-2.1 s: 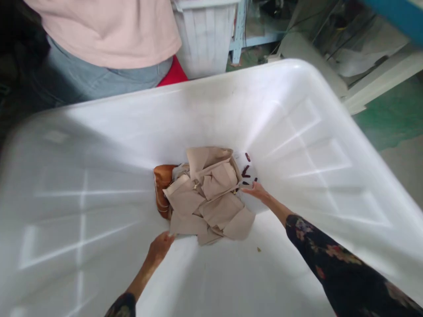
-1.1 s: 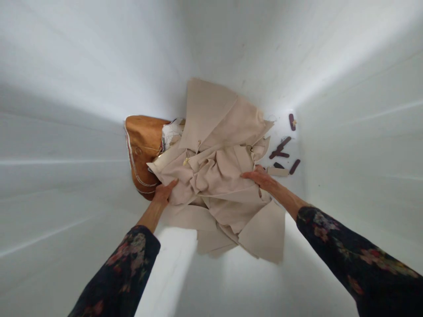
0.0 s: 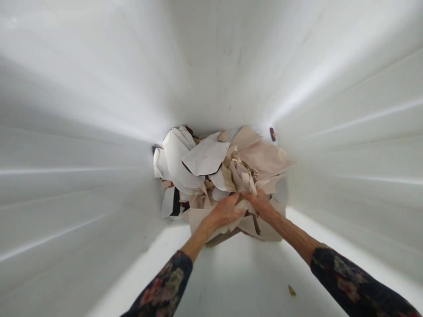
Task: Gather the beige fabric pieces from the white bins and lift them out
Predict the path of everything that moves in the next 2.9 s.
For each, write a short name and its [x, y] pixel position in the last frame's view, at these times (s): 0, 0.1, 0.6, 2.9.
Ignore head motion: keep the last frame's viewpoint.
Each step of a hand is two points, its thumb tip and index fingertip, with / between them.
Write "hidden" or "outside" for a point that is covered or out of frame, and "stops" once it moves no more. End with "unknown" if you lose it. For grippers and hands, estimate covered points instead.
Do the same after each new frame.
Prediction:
large bunch of beige fabric pieces: [246, 189] [245, 189] [244, 193] [264, 218]
left hand: [244, 207]/[245, 198] [237, 188]/[238, 172] [198, 176]/[205, 167] [300, 228]/[294, 210]
right hand: [241, 193]/[242, 197] [245, 195]/[246, 197] [274, 200]/[274, 197] [299, 228]/[295, 226]

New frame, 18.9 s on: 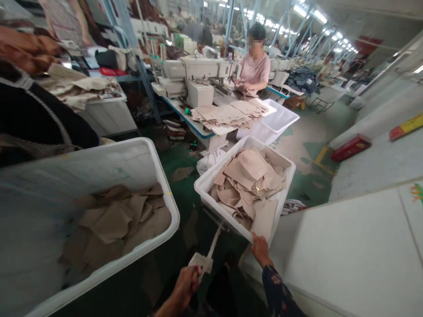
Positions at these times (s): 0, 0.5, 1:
white plastic bin on a trolley: [246, 189] [243, 207] [241, 228]
white cloth pull strap: [206, 257] [186, 303] outside
left hand: [199, 264]/[201, 274] [173, 314]/outside outside
right hand: [254, 242]/[253, 236] [251, 263]/[249, 259] [251, 286]/[251, 280]

